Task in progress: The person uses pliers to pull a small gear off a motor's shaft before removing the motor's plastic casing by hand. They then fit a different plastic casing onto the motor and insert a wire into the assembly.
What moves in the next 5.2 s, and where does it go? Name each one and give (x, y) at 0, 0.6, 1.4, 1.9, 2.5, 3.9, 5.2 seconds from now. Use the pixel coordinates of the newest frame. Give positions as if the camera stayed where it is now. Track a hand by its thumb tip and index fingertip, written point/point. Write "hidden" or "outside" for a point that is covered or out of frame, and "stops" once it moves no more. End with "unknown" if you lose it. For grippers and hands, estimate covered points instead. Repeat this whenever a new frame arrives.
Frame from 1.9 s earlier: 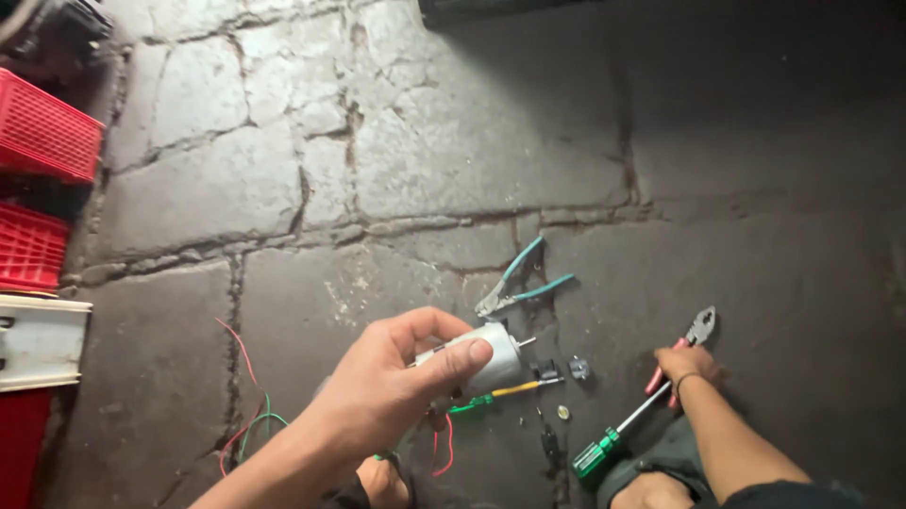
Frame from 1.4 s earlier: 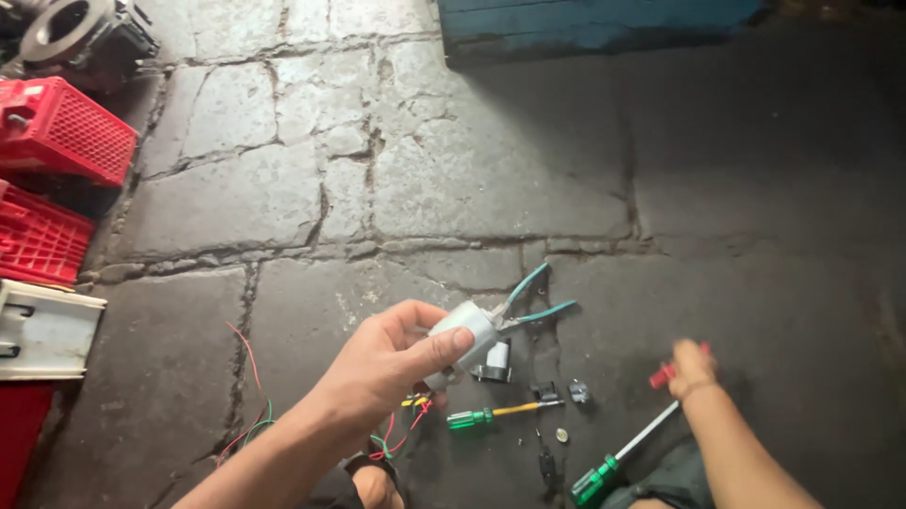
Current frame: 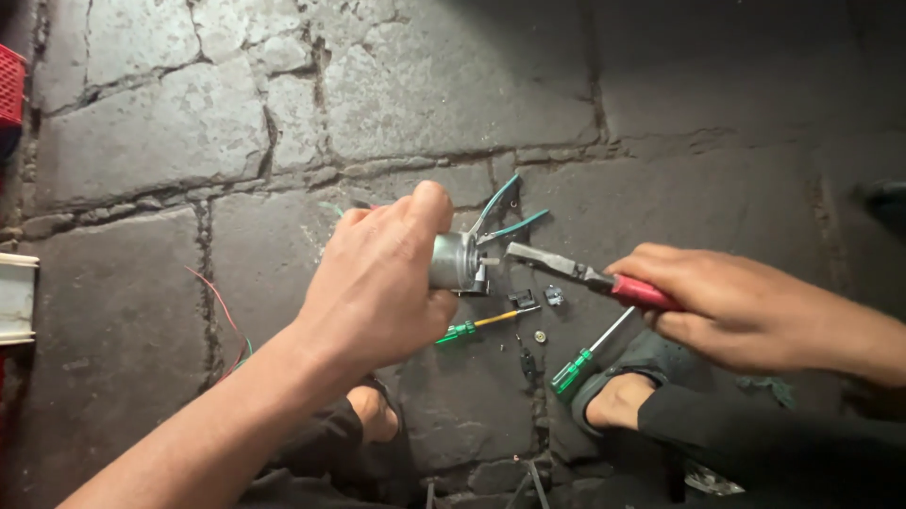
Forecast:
silver DC motor with wires: (442, 262) (444, 268) (453, 280) (482, 286) (497, 278) (499, 281) (500, 254)
red-handled pliers: (606, 284) (591, 297) (595, 306) (621, 274) (621, 255) (628, 252) (639, 238)
left hand: (436, 289)/(432, 227) (418, 290)/(438, 233) (443, 318)/(457, 254) (500, 321)/(476, 284) (521, 274)/(507, 262) (506, 247)/(533, 258) (450, 185)/(534, 246)
right hand: (664, 322)/(618, 290) (651, 335)/(602, 308) (612, 343)/(606, 321) (621, 303)/(621, 280) (617, 287)/(614, 261) (633, 285)/(627, 259) (629, 272)/(641, 251)

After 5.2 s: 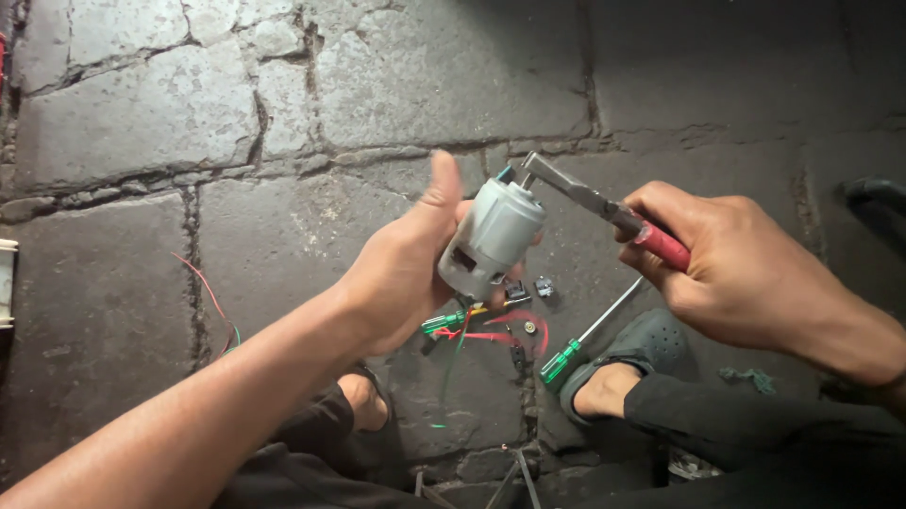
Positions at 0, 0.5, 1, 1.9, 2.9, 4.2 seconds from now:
silver DC motor with wires: (491, 238) (487, 248) (497, 243) (491, 251) (508, 246) (498, 244)
red-handled pliers: (630, 225) (620, 231) (618, 229) (633, 250) (631, 239) (629, 241)
left hand: (442, 167)/(526, 231) (495, 207)/(517, 230) (511, 237)/(499, 217) (478, 197)/(530, 249) (523, 247)/(517, 226) (511, 213)/(530, 238)
right hand: (620, 259)/(632, 238) (621, 258)/(614, 235) (609, 266)/(606, 239) (641, 290)/(632, 274) (631, 271)/(621, 243) (628, 272)/(628, 248)

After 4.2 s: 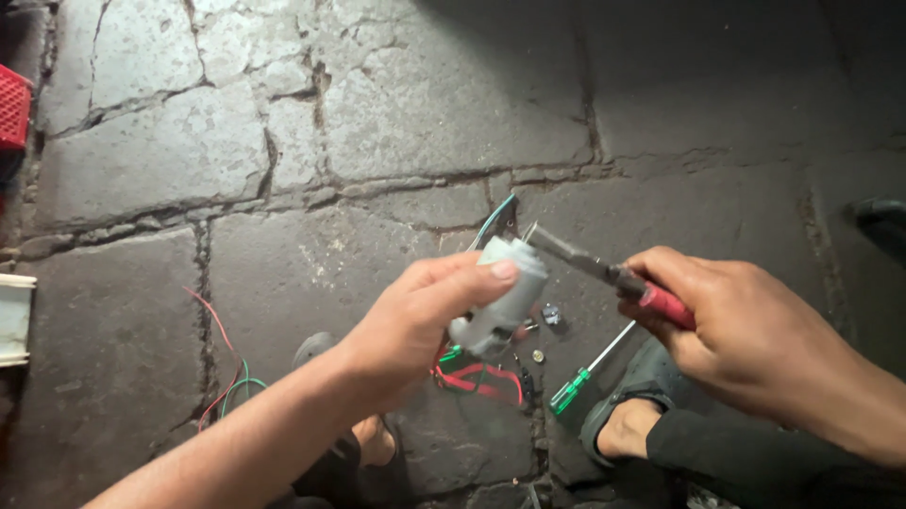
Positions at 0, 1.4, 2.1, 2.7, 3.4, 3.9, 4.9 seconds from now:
left hand: (510, 270)/(531, 288) (493, 262)/(507, 258) (535, 302)/(540, 274) (524, 290)/(532, 284) (511, 273)/(534, 281) (493, 262)/(532, 277) (489, 241)/(524, 274)
right hand: (632, 317)/(631, 292) (634, 317)/(613, 288) (650, 314)/(637, 287) (629, 310)/(616, 278) (636, 309)/(622, 285) (629, 319)/(629, 297) (633, 313)/(629, 294)

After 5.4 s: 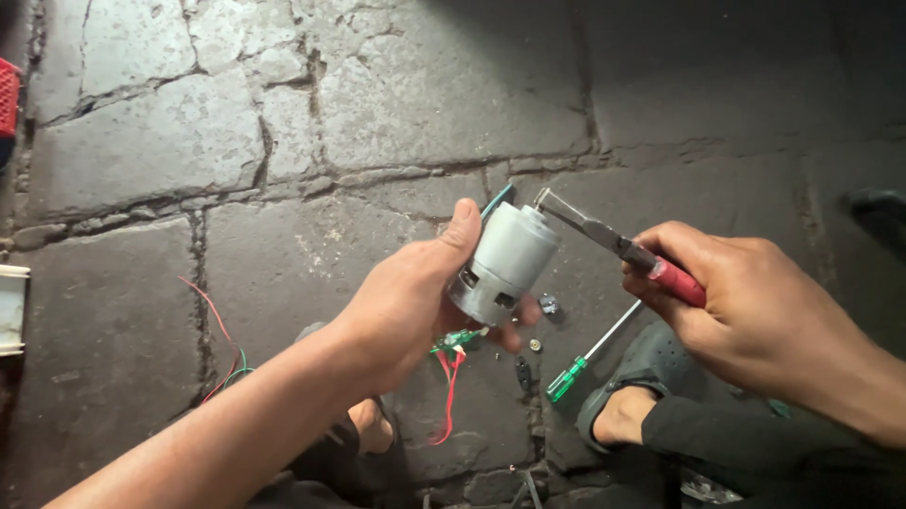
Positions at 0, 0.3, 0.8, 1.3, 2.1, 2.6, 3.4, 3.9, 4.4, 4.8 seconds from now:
silver DC motor with wires: (504, 263) (504, 261) (501, 264) (504, 271) (501, 263) (497, 267) (502, 273) (493, 261) (497, 277) (506, 285)
left hand: (472, 196)/(541, 254) (507, 247)/(512, 263) (461, 197)/(532, 255) (463, 202)/(519, 263) (527, 257)/(531, 270) (508, 246)/(511, 263) (498, 236)/(516, 254) (450, 187)/(531, 252) (521, 258)/(536, 265) (532, 280)/(544, 286)
right hand: (639, 292)/(636, 278) (631, 291)/(638, 275) (631, 290)/(625, 274) (639, 297)/(643, 283) (631, 295)/(631, 282) (628, 300)/(630, 287) stops

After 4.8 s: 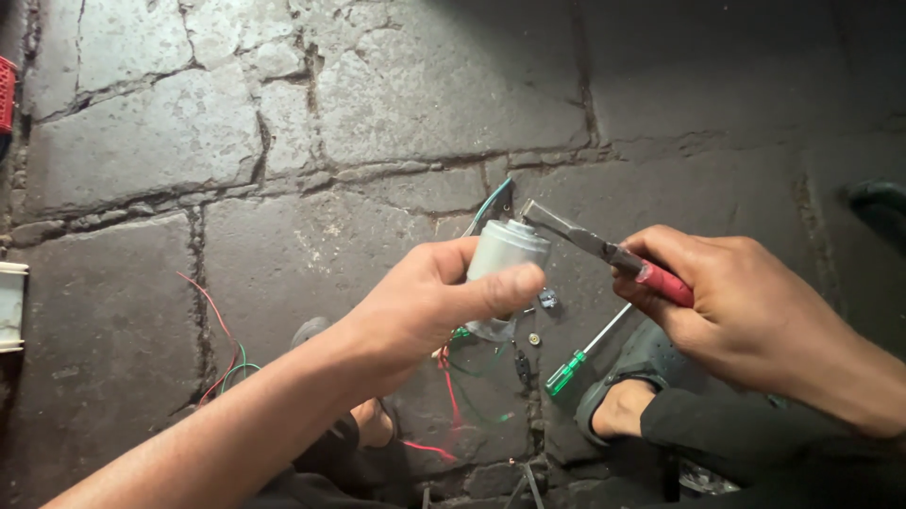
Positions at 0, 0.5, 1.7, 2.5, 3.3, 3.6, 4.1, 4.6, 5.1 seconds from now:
silver DC motor with wires: (504, 277) (501, 272) (491, 260) (487, 268) (489, 259) (482, 256) (483, 257) (483, 269) (492, 273)
red-handled pliers: (630, 264) (635, 264) (629, 262) (669, 232) (606, 294) (605, 322) (659, 263) (614, 282) (655, 343)
left hand: (529, 271)/(542, 278) (488, 229)/(536, 273) (527, 298)/(509, 270) (512, 323)/(486, 273) (518, 311)/(506, 248) (502, 305)/(487, 245) (494, 281)/(515, 243) (471, 305)/(520, 255) (482, 318)/(519, 269)
right hand: (620, 293)/(625, 282) (631, 292)/(616, 273) (618, 293)/(619, 280) (634, 261)/(649, 230) (618, 311)/(602, 269) (588, 390)/(582, 289) (628, 285)/(623, 246) (614, 297)/(601, 263) (636, 312)/(636, 278)

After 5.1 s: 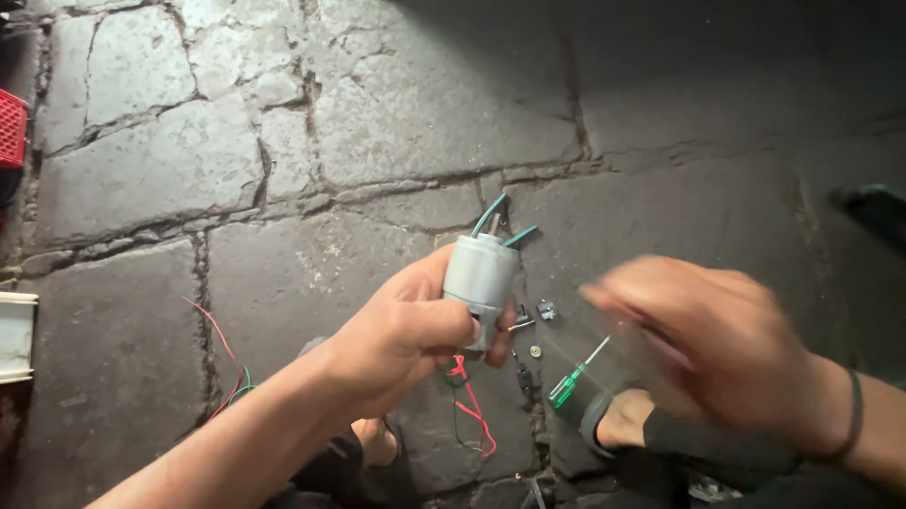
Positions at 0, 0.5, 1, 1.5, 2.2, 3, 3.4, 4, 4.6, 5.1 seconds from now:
silver DC motor with wires: (477, 288) (465, 282) (468, 278) (466, 273) (461, 273) (454, 271) (459, 281) (470, 273) (459, 264) (454, 269)
red-handled pliers: (630, 351) (607, 297) (579, 286) (662, 350) (624, 277) (596, 274) (636, 316) (589, 263) (596, 273) (593, 251)
left hand: (468, 332)/(504, 283) (457, 318)/(501, 274) (450, 233)/(499, 261) (445, 229)/(490, 259) (444, 229)/(482, 260) (441, 217)/(495, 251) (441, 212)/(492, 258) (451, 207)/(488, 259) (448, 206)/(487, 256) (457, 222)/(476, 261)
right hand: (612, 321)/(608, 289) (611, 301)/(593, 266) (581, 310)/(573, 266) (611, 337)/(616, 276) (618, 304)/(615, 257) (588, 313)/(577, 263) (615, 318)/(596, 255) (595, 296)/(595, 257) (596, 308)/(590, 273) (592, 307)/(590, 263)

